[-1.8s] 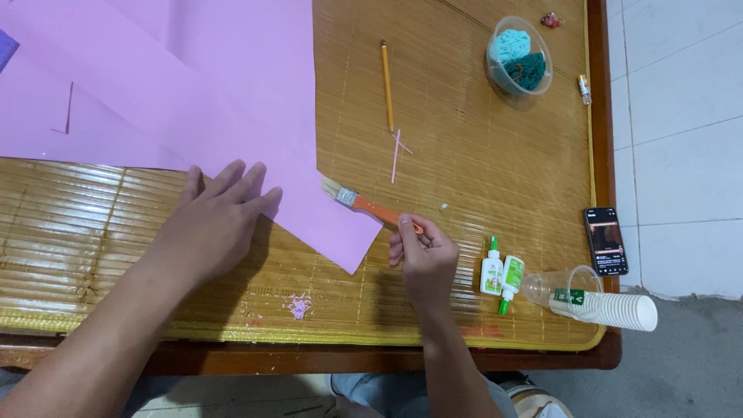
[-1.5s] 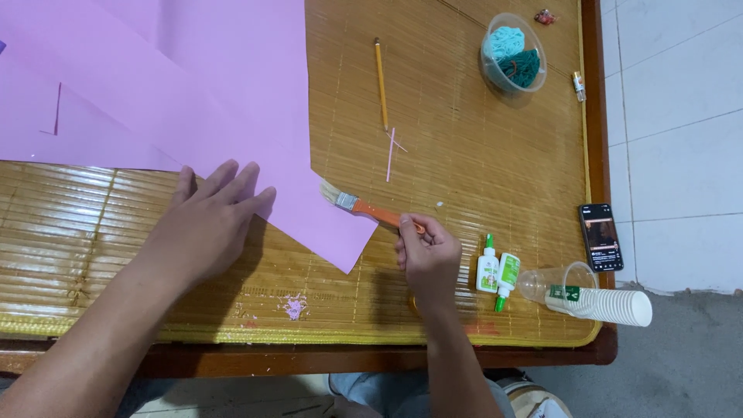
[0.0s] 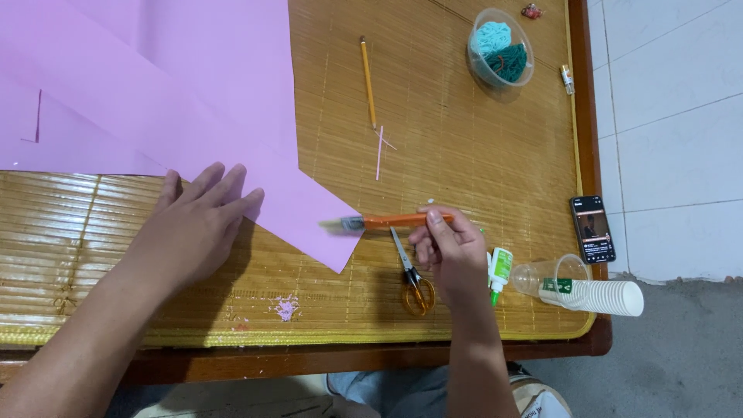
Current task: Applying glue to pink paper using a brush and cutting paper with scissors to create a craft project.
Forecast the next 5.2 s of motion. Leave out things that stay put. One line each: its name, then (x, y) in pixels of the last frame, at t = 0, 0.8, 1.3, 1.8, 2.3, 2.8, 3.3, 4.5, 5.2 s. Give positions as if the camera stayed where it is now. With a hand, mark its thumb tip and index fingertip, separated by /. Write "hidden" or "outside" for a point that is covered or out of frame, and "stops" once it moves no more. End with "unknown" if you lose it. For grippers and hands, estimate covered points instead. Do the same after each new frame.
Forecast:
orange-handled brush: (385, 221) (371, 217) (375, 235) (363, 235) (355, 224) (344, 222) (344, 235) (365, 218) (373, 223)
left hand: (235, 218)/(257, 194) (236, 216)/(255, 193) (237, 217)/(257, 194) (231, 215)/(253, 194) (225, 217)/(253, 191) (220, 222)/(256, 198) stops
right hand: (432, 217)/(419, 212) (408, 221)/(394, 215) (400, 236)/(392, 233) (389, 236)/(383, 232) (382, 235)/(378, 225) (374, 230)/(367, 218) (366, 245)/(359, 236) (386, 235)/(381, 224) (393, 234)/(386, 222)

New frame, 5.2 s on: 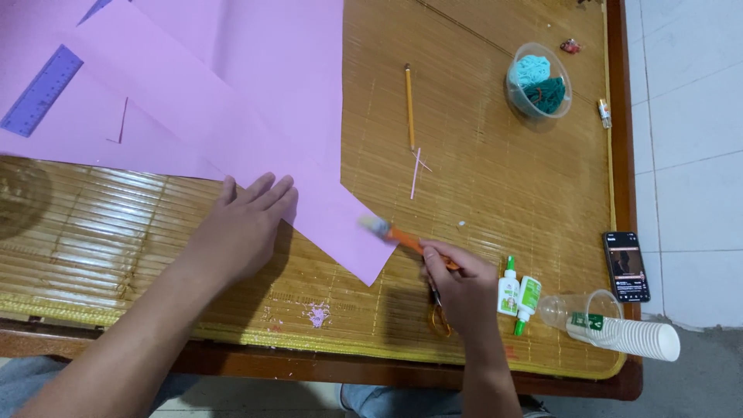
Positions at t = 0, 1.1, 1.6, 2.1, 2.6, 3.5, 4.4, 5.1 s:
orange-handled brush: (409, 242) (435, 257) (434, 245) (395, 252) (408, 269) (428, 281) (444, 258) (482, 231)
long pink paper strip: (240, 138) (240, 138) (239, 141) (240, 139) (239, 140) (238, 139) (238, 139) (250, 150)
left hand: (266, 226)/(293, 198) (269, 226)/(293, 198) (269, 227)/(292, 200) (265, 225)/(293, 191) (265, 224)/(293, 190) (281, 219)/(294, 190) (272, 219)/(292, 190) (219, 200)/(261, 164)
right hand: (427, 254)/(422, 242) (454, 263)/(452, 255) (455, 258)/(449, 248) (415, 269)/(407, 257) (429, 281)/(424, 270) (453, 292)/(444, 286) (465, 275)/(459, 261) (505, 248)/(501, 237)

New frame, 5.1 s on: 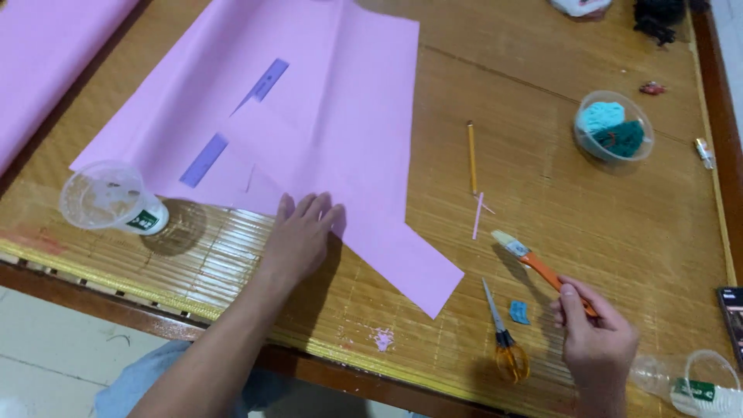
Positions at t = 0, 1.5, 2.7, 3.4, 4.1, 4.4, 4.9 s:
orange-handled brush: (542, 271) (652, 286) (530, 259) (451, 275) (415, 294) (434, 298) (473, 281)
long pink paper strip: (333, 195) (418, 94) (377, 170) (381, 149) (390, 177) stops
left hand: (308, 234)/(341, 206) (404, 104)/(400, 108) (358, 195)/(351, 167) (352, 272)/(382, 249) (346, 262)/(380, 241) (367, 263)/(378, 244) (368, 263)/(377, 244)
right hand: (567, 288)/(563, 277) (679, 314)/(671, 301) (555, 288)/(549, 269) (476, 282)/(468, 272) (442, 291)/(430, 290) (456, 291)/(446, 294) (501, 296)/(492, 286)

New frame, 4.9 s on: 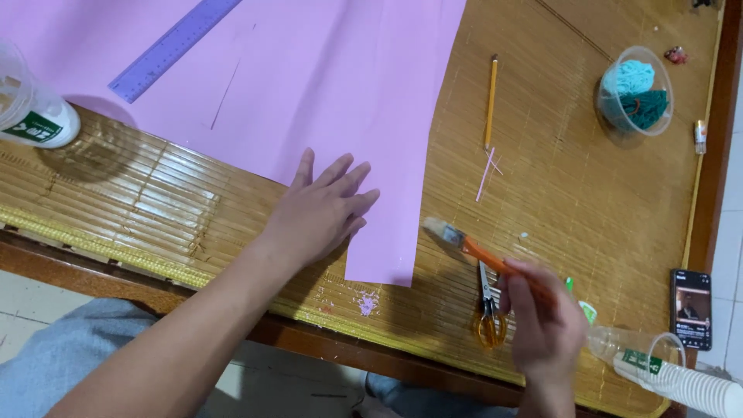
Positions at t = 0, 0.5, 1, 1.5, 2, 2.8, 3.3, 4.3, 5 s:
orange-handled brush: (486, 258) (419, 271) (418, 293) (432, 318) (427, 285) (468, 300) (454, 319) (424, 311) (440, 263)
long pink paper strip: (396, 117) (394, 117) (393, 114) (395, 115) (406, 119) (411, 115) (408, 116) stops
left hand: (361, 219)/(373, 196) (363, 219)/(375, 196) (363, 219)/(374, 195) (362, 219)/(374, 196) (366, 220)/(378, 194) (364, 218)/(377, 194) (363, 219)/(377, 193) (362, 212)/(377, 193) (368, 211)/(381, 184)
right hand: (517, 279)/(509, 266) (427, 310)/(415, 290) (417, 338)/(410, 310) (444, 352)/(432, 330) (433, 323)/(420, 303) (468, 326)/(458, 300) (458, 347)/(446, 322) (434, 344)/(420, 324) (446, 296)/(440, 275)

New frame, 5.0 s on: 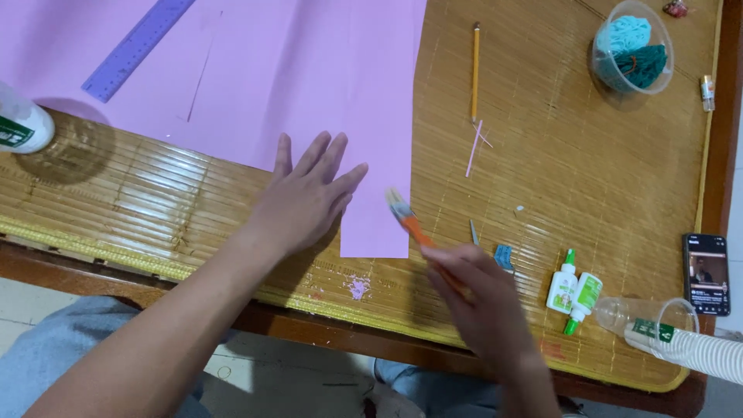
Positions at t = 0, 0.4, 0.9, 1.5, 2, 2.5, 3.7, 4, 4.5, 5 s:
orange-handled brush: (424, 240) (422, 266) (440, 246) (456, 249) (458, 252) (466, 251) (414, 254) (431, 230) (432, 222) (415, 224)
left hand: (351, 194)/(363, 166) (351, 194)/(357, 164) (351, 196)/(360, 167) (351, 194)/(360, 166) (350, 194)/(360, 166) (351, 195)/(360, 167) (352, 194)/(361, 166) (349, 198)/(360, 170) (348, 196)/(361, 169) (320, 196)/(360, 169)
right hand: (431, 274)/(424, 252) (445, 295)/(429, 276) (465, 242)/(453, 245) (484, 247)/(467, 252) (487, 250)/(469, 251) (501, 250)/(482, 249) (444, 255)/(429, 251) (460, 235)/(446, 224) (470, 224)/(456, 216) (427, 245)/(421, 234)

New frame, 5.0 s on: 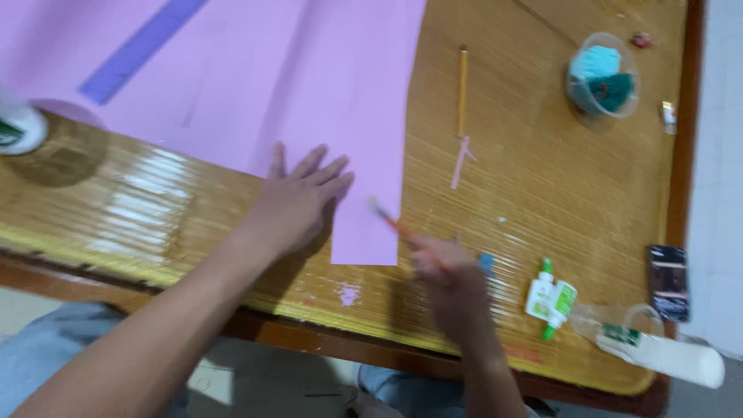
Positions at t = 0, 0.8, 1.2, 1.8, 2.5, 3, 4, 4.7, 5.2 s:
orange-handled brush: (405, 233) (372, 277) (374, 275) (385, 244) (380, 264) (388, 257) (373, 243) (373, 243) (375, 233)
left hand: (312, 205)/(351, 179) (294, 198)/(346, 172) (292, 197)/(344, 163) (296, 197)/(342, 158) (297, 189)/(340, 187) (299, 185)/(341, 182) (297, 185)/(340, 179) (300, 184)/(339, 182) (299, 192)/(341, 179)
right hand: (417, 254)/(411, 243) (380, 314)/(372, 295) (383, 308)/(371, 281) (392, 283)/(384, 268) (387, 295)/(378, 273) (392, 287)/(386, 263) (376, 285)/(369, 259) (377, 284)/(371, 254) (381, 270)/(375, 239)

